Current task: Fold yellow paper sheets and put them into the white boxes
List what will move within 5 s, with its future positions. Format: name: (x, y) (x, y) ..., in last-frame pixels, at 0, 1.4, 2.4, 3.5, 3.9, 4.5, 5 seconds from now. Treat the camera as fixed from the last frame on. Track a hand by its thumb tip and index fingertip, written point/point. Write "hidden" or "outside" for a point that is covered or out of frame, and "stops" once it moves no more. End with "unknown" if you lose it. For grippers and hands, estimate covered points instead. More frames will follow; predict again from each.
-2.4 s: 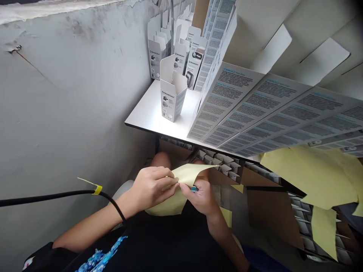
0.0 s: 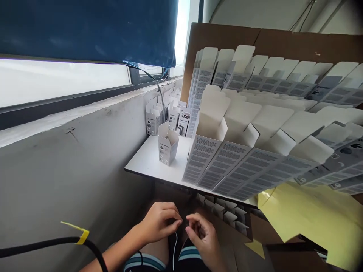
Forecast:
open white printed box: (168, 147) (168, 148) (160, 172) (157, 171) (157, 171) (158, 173) (161, 174)
left hand: (180, 222)/(182, 225) (169, 155)/(165, 144) (167, 210)/(152, 168) (166, 209)/(150, 175) (166, 210)/(151, 175) (167, 210)/(153, 177) (165, 208)/(156, 178)
right hand: (187, 226)/(186, 222) (188, 230)/(187, 236) (173, 222)/(173, 226) (171, 211)/(168, 215) (170, 211)/(166, 216) (177, 217)/(173, 215) (171, 209)/(166, 209)

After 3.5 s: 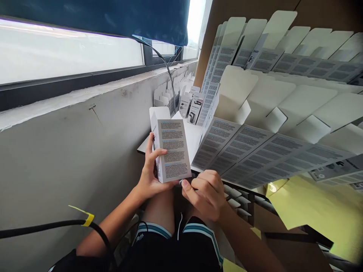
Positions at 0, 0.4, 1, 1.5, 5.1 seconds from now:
left hand: (180, 184)/(166, 152) (179, 184)/(166, 152) (180, 185)/(168, 154) (178, 184)/(171, 155) (165, 110)/(163, 110)
right hand: (186, 185)/(183, 187) (184, 186)/(181, 188) (191, 190)/(189, 188) (185, 183)/(181, 182) unknown

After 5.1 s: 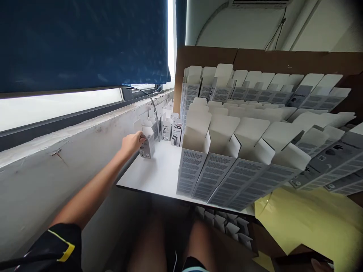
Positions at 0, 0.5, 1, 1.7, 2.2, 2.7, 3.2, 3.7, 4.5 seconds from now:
yellow paper sheet: (292, 223) (260, 233) (215, 246) (165, 244) (180, 242) (177, 241) outside outside outside
open white printed box: (147, 144) (160, 154) stops
left hand: (144, 139)/(143, 139) (155, 155)/(155, 146) (170, 253)/(190, 236) (134, 246)/(138, 231) (136, 237)/(139, 229) (156, 238)/(156, 242) (160, 252)/(169, 243) (160, 255)/(163, 253) (162, 263)/(163, 267)

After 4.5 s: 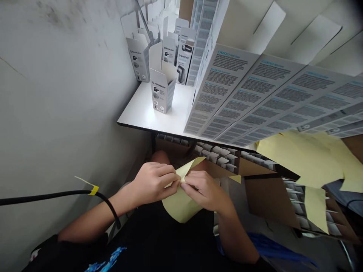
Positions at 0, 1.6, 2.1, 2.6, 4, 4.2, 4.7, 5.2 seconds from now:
yellow paper sheet: (183, 198) hidden hidden hidden (298, 149) stops
open white printed box: (163, 88) (163, 88) (163, 88) (163, 88) (163, 88) (163, 85) (163, 109) (173, 117)
small dark hand tool: hidden hidden hidden hidden (209, 167) (209, 175) (205, 168) (198, 154)
left hand: (178, 179)/(178, 181) (170, 157)/(170, 164) (170, 153)/(167, 160) (187, 155)/(183, 162) (169, 115)/(152, 96) (168, 106)/(149, 85) (161, 129)/(160, 110) (179, 158)/(173, 125)

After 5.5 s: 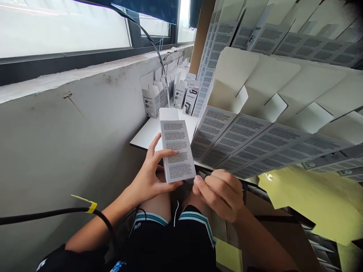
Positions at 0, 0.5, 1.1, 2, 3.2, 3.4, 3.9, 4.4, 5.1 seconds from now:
open white printed box: (177, 150) (176, 151) (176, 150) (175, 153) outside outside outside outside outside
left hand: (179, 184)/(176, 155) (179, 184)/(176, 155) (179, 184)/(176, 155) (176, 187)/(176, 158) (194, 174)/(193, 150) (201, 158)/(189, 131) (209, 159)/(199, 147) (206, 159)/(196, 146) (205, 159)/(197, 147)
right hand: (195, 182)/(193, 184) (189, 184)/(189, 186) (189, 189)/(186, 186) (184, 182)/(181, 182) (306, 228)/(310, 204) outside outside (343, 139)/(350, 125) (327, 138)/(328, 124)

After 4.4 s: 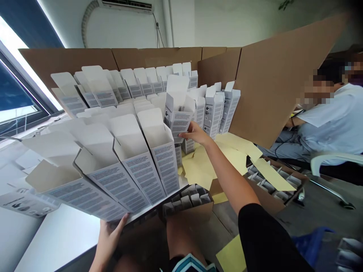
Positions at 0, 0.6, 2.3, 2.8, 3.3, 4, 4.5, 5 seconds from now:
yellow paper sheet: (200, 168) (200, 168) (200, 168) (197, 168) (204, 193) outside outside outside
open white printed box: (28, 202) (28, 202) (28, 200) (62, 211) stops
left hand: (128, 213)/(119, 204) (128, 214)/(120, 205) (24, 195)/(14, 195) (49, 214)/(49, 213) (79, 263)/(80, 259) outside outside outside
right hand: (179, 137)/(179, 126) (176, 139)/(175, 129) (201, 194)/(195, 181) (199, 186)/(196, 182) (216, 206)/(215, 207) outside outside outside

